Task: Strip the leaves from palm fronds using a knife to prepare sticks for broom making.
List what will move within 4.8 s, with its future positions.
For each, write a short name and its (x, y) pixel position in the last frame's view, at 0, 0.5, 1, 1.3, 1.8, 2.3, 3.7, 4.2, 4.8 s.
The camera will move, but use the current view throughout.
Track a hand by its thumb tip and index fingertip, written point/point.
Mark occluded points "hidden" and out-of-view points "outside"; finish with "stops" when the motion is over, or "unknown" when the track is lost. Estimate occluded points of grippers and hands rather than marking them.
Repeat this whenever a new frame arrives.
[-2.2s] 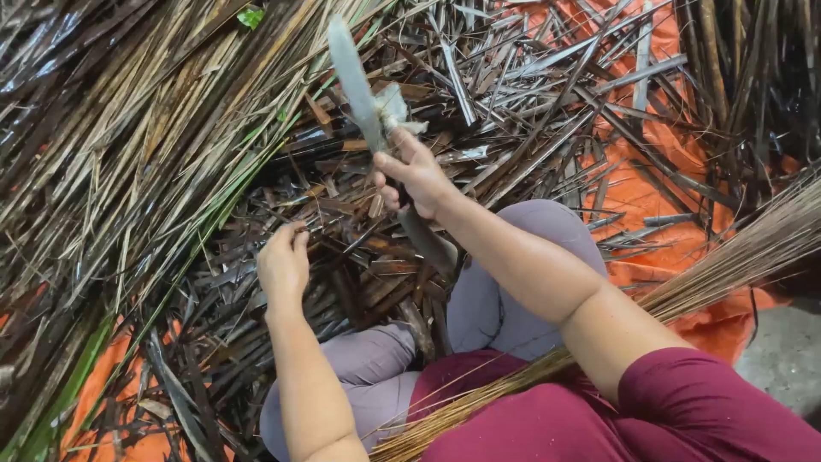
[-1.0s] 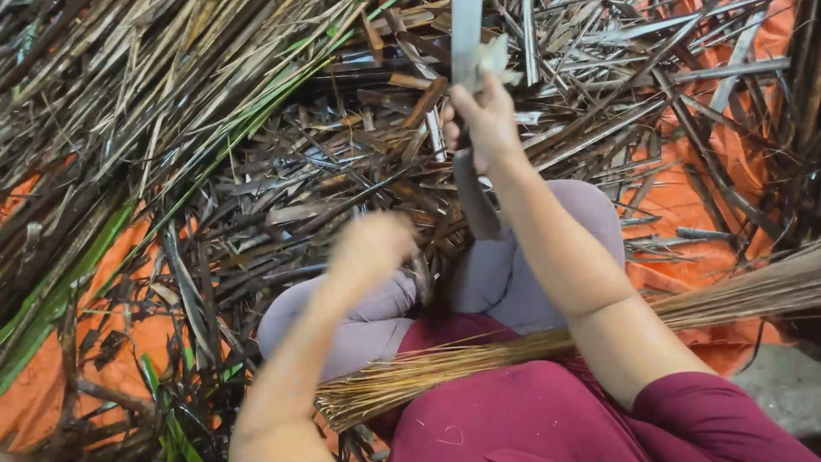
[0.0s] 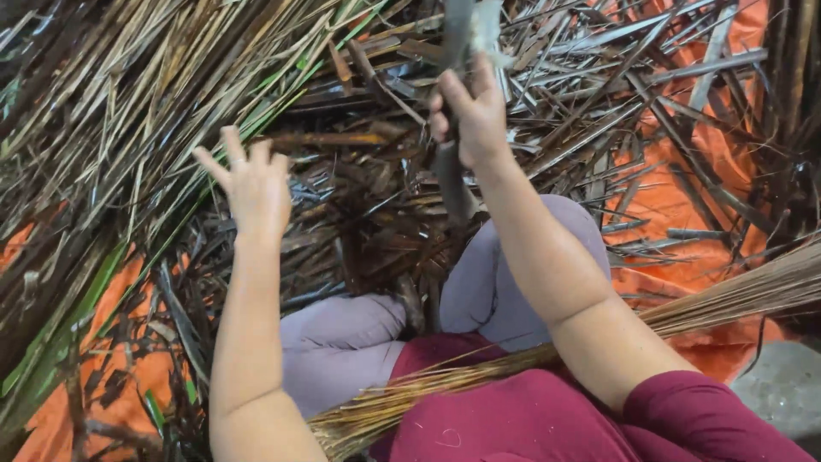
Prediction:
large knife with dark handle: (454, 83) (481, 77) (453, 84) (377, 140) (360, 190) (365, 198) (391, 147) (384, 155) (373, 165)
brown palm leaflet: hidden (279, 145) (189, 186) (287, 198) (323, 176) (325, 195) (288, 262) (276, 258) (269, 271)
left hand: (284, 175)/(285, 170) (361, 147)/(369, 139) (184, 195)/(187, 182) (302, 199)/(294, 194) (342, 177)/(328, 160) (343, 182)/(339, 177) (337, 179)/(331, 184) (335, 179)/(335, 178) (316, 171)/(318, 175)
right hand: (443, 79)/(454, 45) (484, 52)/(493, 48) (449, 68)/(453, 46) (377, 162)/(377, 109) (358, 202)/(352, 166) (364, 207)/(356, 168) (388, 157)/(386, 136) (382, 161)/(382, 138) (369, 174)/(368, 150)

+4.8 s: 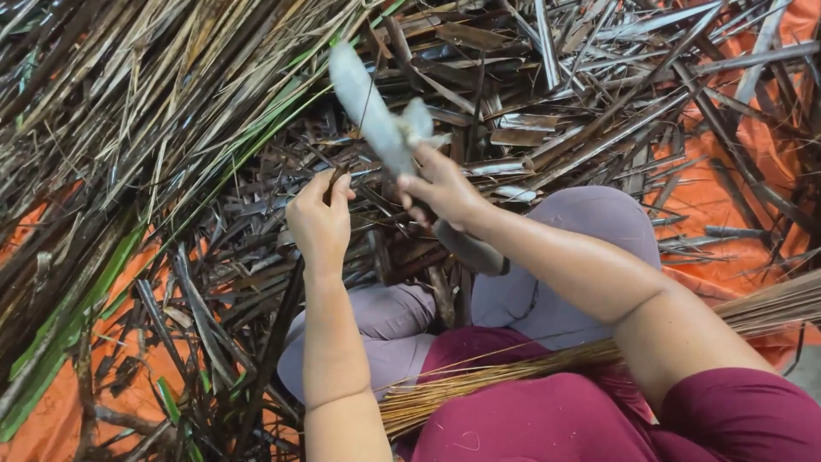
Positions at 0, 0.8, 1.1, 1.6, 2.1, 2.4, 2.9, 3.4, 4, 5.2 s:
large knife with dark handle: (403, 168) (432, 125) (387, 210) (395, 189) (467, 82) (419, 144) (401, 168) (437, 115) (437, 112) (387, 184)
brown palm leaflet: (295, 276) (326, 203) (313, 263) (315, 263) (293, 270) (302, 256) (305, 241) (291, 255) (284, 269) (338, 189)
left hand: (345, 173)/(347, 177) (348, 195)/(352, 206) (364, 191)/(363, 199) (359, 185)/(369, 185) (355, 185)/(355, 184) (351, 180)/(351, 165) (361, 176)/(365, 166) (346, 181)/(352, 166) (352, 190)/(357, 180) (358, 182)/(364, 199)
right hand: (399, 178)/(398, 152) (429, 135)/(427, 95) (389, 223)/(376, 188) (394, 197)/(387, 172) (461, 84)/(458, 62) (415, 156)/(418, 133) (399, 176)/(394, 150) (434, 125)/(432, 99) (438, 120)/(435, 81) (392, 202)/(381, 166)

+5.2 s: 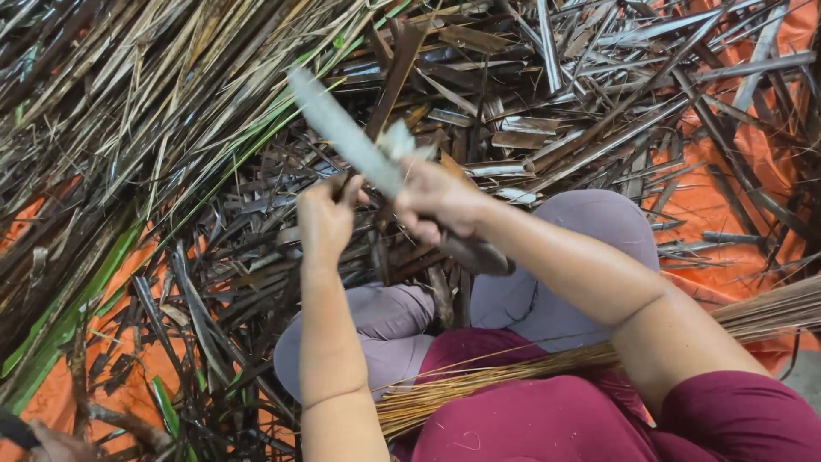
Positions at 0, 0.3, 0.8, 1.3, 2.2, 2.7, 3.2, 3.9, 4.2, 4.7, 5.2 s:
large knife with dark handle: (391, 182) (389, 202) (419, 123) (428, 120) (451, 98) (419, 132) (431, 126) (392, 198) (391, 191) (399, 162) (433, 105)
brown palm leaflet: (341, 186) (366, 174) (364, 183) (350, 165) (357, 158) (350, 166) (346, 178) (378, 163) (381, 163) (380, 178) (343, 167)
left hand: (362, 180)/(367, 197) (358, 188)/(364, 197) (361, 186)/(364, 181) (345, 176)/(347, 162) (344, 186)/(348, 162) (341, 181)/(348, 169) (338, 193)/(347, 197) (355, 201)/(361, 205) (363, 198)/(370, 200) (372, 188)/(372, 189) (333, 189)/(332, 173)
right hand: (396, 199)/(385, 164) (390, 212)/(380, 182) (421, 134)/(419, 110) (428, 132)/(428, 103) (447, 103)/(462, 63) (420, 146)/(417, 106) (428, 132)/(429, 97) (392, 204)/(379, 177) (392, 200)/(382, 174) (402, 170)/(397, 139) (432, 112)/(432, 81)

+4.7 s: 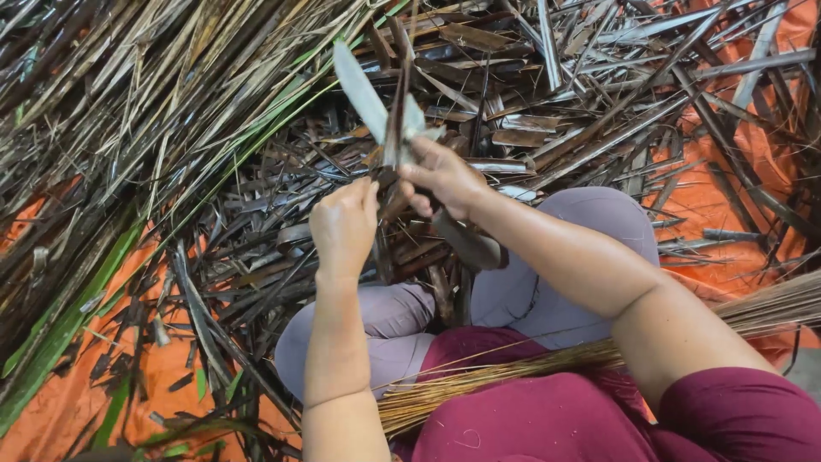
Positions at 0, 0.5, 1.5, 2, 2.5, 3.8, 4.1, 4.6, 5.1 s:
large knife with dark handle: (399, 160) (432, 104) (453, 89) (437, 98) (416, 107) (395, 191) (395, 187) (426, 106) (513, 56)
brown palm leaflet: (380, 177) (342, 166) (332, 159) (313, 179) (186, 218) (362, 161) (369, 161) (377, 149) (307, 134)
left hand: (372, 187)/(372, 188) (332, 187)/(332, 172) (319, 178)/(326, 164) (300, 190)/(309, 179) (144, 211)/(137, 194) (367, 172)/(355, 170) (365, 172)/(357, 174) (368, 169)/(358, 171) (280, 170)/(275, 170)
right hand: (401, 169)/(397, 138) (432, 110)/(431, 80) (448, 94)/(464, 60) (436, 105)/(432, 71) (422, 138)/(402, 112) (395, 202)/(380, 155) (396, 198)/(382, 151) (430, 118)/(432, 80) (510, 44)/(530, 9)

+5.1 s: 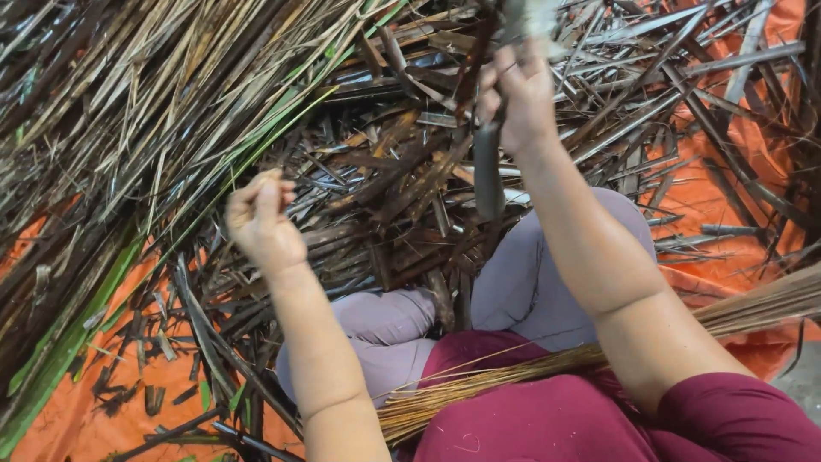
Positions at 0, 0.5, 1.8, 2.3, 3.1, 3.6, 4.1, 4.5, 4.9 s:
large knife with dark handle: (502, 64) (385, 204) (441, 107) (410, 147) (762, 231) (604, 92) (440, 92) (422, 77) (418, 87)
brown palm leaflet: (301, 148) (343, 178) (360, 146) (354, 177) (527, 307) (560, 336) hidden hidden hidden
green palm leaflet: hidden hidden hidden (233, 156) (233, 156) (233, 156) (233, 156) (233, 156) (230, 180)
left hand: (275, 184)/(271, 184) (347, 174)/(338, 180) (338, 177)/(329, 176) (344, 210)/(334, 197) (404, 351)/(408, 354) (415, 368)/(417, 371) (323, 156)/(319, 146) (311, 102)/(310, 104) (275, 139)/(278, 138)
right hand: (497, 53)/(516, 18) (385, 217)/(371, 168) (438, 114)/(426, 99) (411, 159)/(405, 114) (782, 163)/(759, 162) (603, 47)/(614, 51) (429, 82)/(437, 82) (413, 73)/(420, 67) (410, 85)/(412, 73)

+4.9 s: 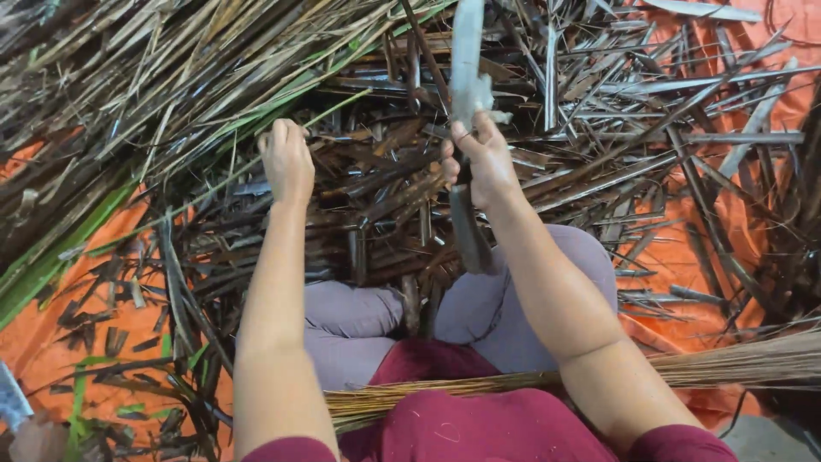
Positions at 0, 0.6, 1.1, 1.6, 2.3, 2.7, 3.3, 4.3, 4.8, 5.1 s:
large knife with dark handle: (462, 126) (411, 198) (403, 222) (445, 181) (448, 171) (539, 130) (425, 198) (426, 190) (423, 185) (460, 131)
green palm leaflet: (244, 169) (340, 222) (326, 253) (315, 257) (307, 267) (269, 235) (365, 153) (469, 102) (460, 104) (473, 102)
left hand: (299, 138)/(303, 138) (366, 196)/(372, 193) (366, 206)/(375, 203) (372, 202)/(371, 201) (376, 202)/(378, 207) (311, 198)/(316, 190) (386, 215)/(369, 196) (372, 202)/(375, 203) (371, 206)/(375, 204) (348, 214)/(348, 215)
right hand: (454, 123)/(459, 109) (409, 212)/(406, 171) (401, 233)/(398, 190) (444, 196)/(446, 165) (449, 179)/(448, 152) (530, 121)/(547, 93) (424, 218)/(420, 168) (424, 203)/(424, 155) (425, 198)/(423, 159) (459, 149)/(467, 113)

